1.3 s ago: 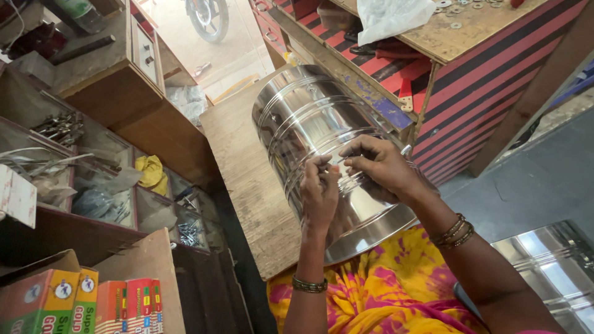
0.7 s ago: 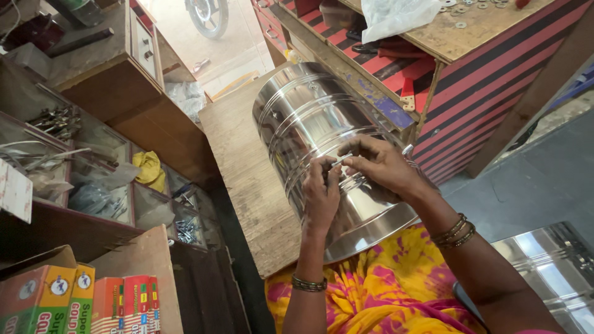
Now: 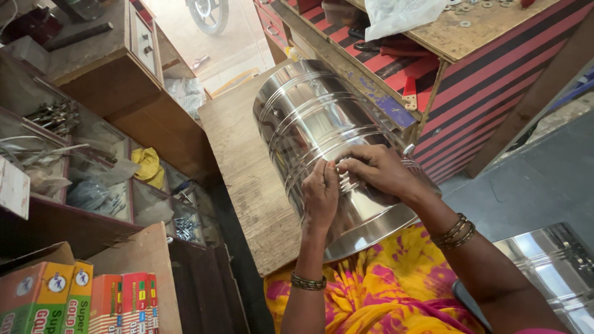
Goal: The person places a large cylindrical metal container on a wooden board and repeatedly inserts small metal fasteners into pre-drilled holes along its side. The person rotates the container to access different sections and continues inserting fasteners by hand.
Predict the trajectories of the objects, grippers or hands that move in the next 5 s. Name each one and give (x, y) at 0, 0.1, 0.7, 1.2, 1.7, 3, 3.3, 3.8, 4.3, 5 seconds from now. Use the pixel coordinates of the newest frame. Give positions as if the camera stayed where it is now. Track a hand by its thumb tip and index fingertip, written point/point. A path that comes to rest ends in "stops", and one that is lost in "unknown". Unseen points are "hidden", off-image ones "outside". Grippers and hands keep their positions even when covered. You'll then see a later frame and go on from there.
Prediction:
large ribbed steel container: (337, 154) (337, 154) (337, 154) (337, 154) (337, 154) (334, 154) (334, 152) (330, 151) (327, 155) (324, 152)
small metal bolt: (337, 164) (336, 164) (333, 164) (332, 164) (331, 163) (326, 163) (327, 162) (366, 130) (362, 152) (356, 149)
left hand: (330, 161)/(333, 170) (328, 161)/(334, 172) (326, 161)/(336, 177) (324, 161)/(331, 169) (322, 159)/(331, 171) (314, 160)/(326, 169) (316, 161)/(325, 166) (342, 185)/(344, 184) (346, 190)/(344, 177) (347, 189)/(344, 175)
right hand: (344, 167)/(337, 159) (343, 168)/(337, 161) (342, 170)/(338, 162) (342, 169)/(335, 158) (342, 167)/(335, 157) (336, 168)/(330, 156) (336, 166)/(330, 158) (368, 132)/(366, 124) (370, 144)/(368, 141) (357, 150)/(359, 146)

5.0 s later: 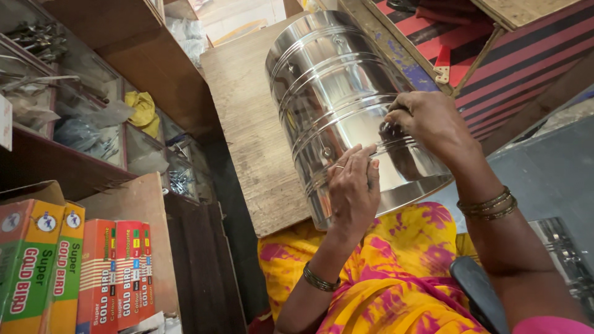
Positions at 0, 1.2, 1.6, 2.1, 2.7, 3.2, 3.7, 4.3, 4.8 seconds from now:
large ribbed steel container: (351, 119) (368, 125) (370, 123) (366, 124) (353, 121) (350, 119) (347, 122) (348, 125) (349, 128)
small metal bolt: (387, 119) (379, 167) (361, 157) (401, 126) (379, 128) (371, 129) (366, 130) (361, 134) (358, 136)
left hand: (375, 161)/(372, 146) (382, 170)/(388, 171) (379, 146)/(374, 145) (408, 123)/(409, 110) (393, 125)/(380, 119) (385, 125)/(370, 122) (381, 127)/(368, 124) (377, 129)/(365, 127) (376, 131)/(364, 129)
right hand: (388, 119)/(391, 116) (383, 190)/(379, 172) (397, 206)/(397, 194) (419, 142)/(408, 134) (395, 134)/(386, 128) (386, 136)/(378, 131) (379, 142)/(371, 138) (378, 144)/(370, 141) (378, 147)/(370, 144)

